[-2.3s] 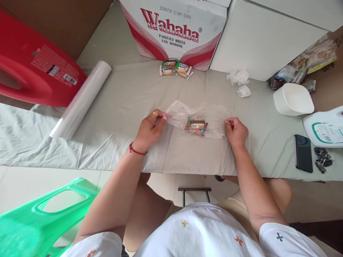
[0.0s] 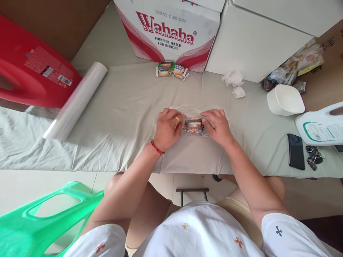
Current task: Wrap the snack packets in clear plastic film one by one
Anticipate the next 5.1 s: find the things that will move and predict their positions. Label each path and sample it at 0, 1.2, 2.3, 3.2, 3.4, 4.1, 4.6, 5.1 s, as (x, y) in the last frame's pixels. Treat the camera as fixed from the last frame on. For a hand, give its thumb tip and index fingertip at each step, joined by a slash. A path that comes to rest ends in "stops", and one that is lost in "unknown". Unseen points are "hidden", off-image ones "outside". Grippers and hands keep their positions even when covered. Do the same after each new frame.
clear plastic film sheet: (195, 121) (206, 120) (201, 120) (200, 122) (199, 121) (204, 126) (200, 127) (187, 125)
left hand: (180, 120)/(186, 119) (181, 103)/(183, 102) (193, 135)/(191, 120) (180, 134)/(187, 137) (178, 135)/(185, 140) (177, 135)/(187, 139) (172, 135)/(175, 139) (159, 130)/(156, 134)
right hand: (204, 119)/(200, 117) (191, 131)/(188, 121) (195, 132)/(189, 123) (194, 132)/(192, 123) (197, 134)/(193, 124) (219, 124)/(213, 126) (221, 137)/(213, 132) (186, 138)/(182, 124)

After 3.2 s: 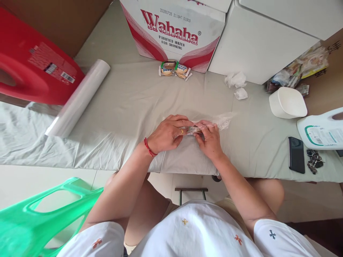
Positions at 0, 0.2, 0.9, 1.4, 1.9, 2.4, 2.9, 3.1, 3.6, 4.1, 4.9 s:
clear plastic film sheet: (202, 123) (201, 122) (205, 127) (201, 128) (188, 126) (188, 127) stops
left hand: (181, 134)/(188, 138) (179, 135)/(186, 140) (179, 135)/(188, 140) (173, 135)/(176, 139) (160, 129)/(158, 134) (166, 127)/(168, 129) (156, 132)/(153, 136) (155, 126)/(155, 129) (166, 124)/(165, 127) (169, 123)/(167, 125) (178, 124)/(171, 121)
right hand: (196, 133)/(193, 124) (198, 134)/(195, 125) (221, 126)/(214, 127) (222, 138)/(214, 133) (187, 138)/(183, 124) (188, 137)/(184, 124) (189, 135)/(185, 124) stops

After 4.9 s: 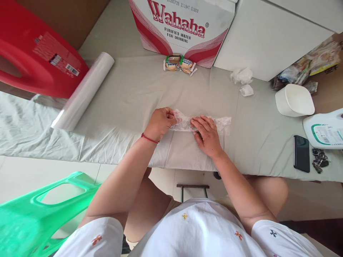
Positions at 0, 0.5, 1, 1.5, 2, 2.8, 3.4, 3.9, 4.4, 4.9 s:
clear plastic film sheet: (190, 124) (190, 123) (190, 124) (191, 123) (190, 123) (191, 122) (191, 122) (190, 123) (191, 123) (200, 120)
left hand: (183, 119)/(176, 116) (180, 117)/(172, 117) (172, 114)/(171, 111) (177, 112)/(178, 114) (180, 120)/(179, 119) (184, 116)/(181, 115) (184, 115)/(176, 115) (176, 111)/(175, 111) (186, 119)/(184, 120) (196, 124)/(196, 121)

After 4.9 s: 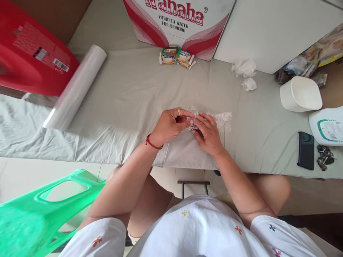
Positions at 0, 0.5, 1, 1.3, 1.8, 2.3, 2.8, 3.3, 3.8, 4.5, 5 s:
clear plastic film sheet: (199, 117) (200, 117) (200, 118) (201, 118) (200, 117) (190, 121) stops
left hand: (194, 122)/(195, 119) (198, 122)/(200, 119) (200, 120)/(201, 116) (199, 120)/(204, 117) (197, 116)/(198, 117) (178, 112)/(176, 116) (175, 109)/(174, 112) (191, 113)/(182, 118) (179, 117)/(183, 111) (175, 113)/(180, 114) (177, 112)/(178, 114)

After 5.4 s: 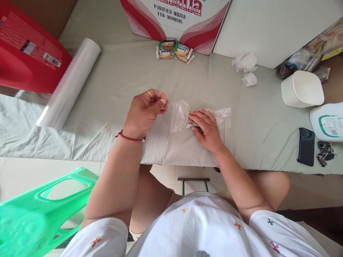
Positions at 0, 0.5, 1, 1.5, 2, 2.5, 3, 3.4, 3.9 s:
left hand: (170, 101)/(167, 102) (178, 113)/(185, 108) (180, 112)/(180, 108) (177, 111)/(177, 111) (176, 103)/(173, 103) (172, 111)/(162, 121) (172, 114)/(173, 117) (166, 109)/(165, 114) (171, 111)/(170, 114)

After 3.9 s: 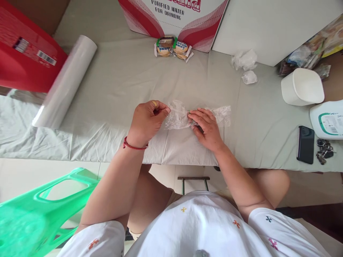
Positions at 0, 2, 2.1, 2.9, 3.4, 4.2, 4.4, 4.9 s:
left hand: (170, 110)/(168, 113) (167, 124)/(159, 128) (166, 125)/(160, 128) (163, 128)/(162, 128) unknown

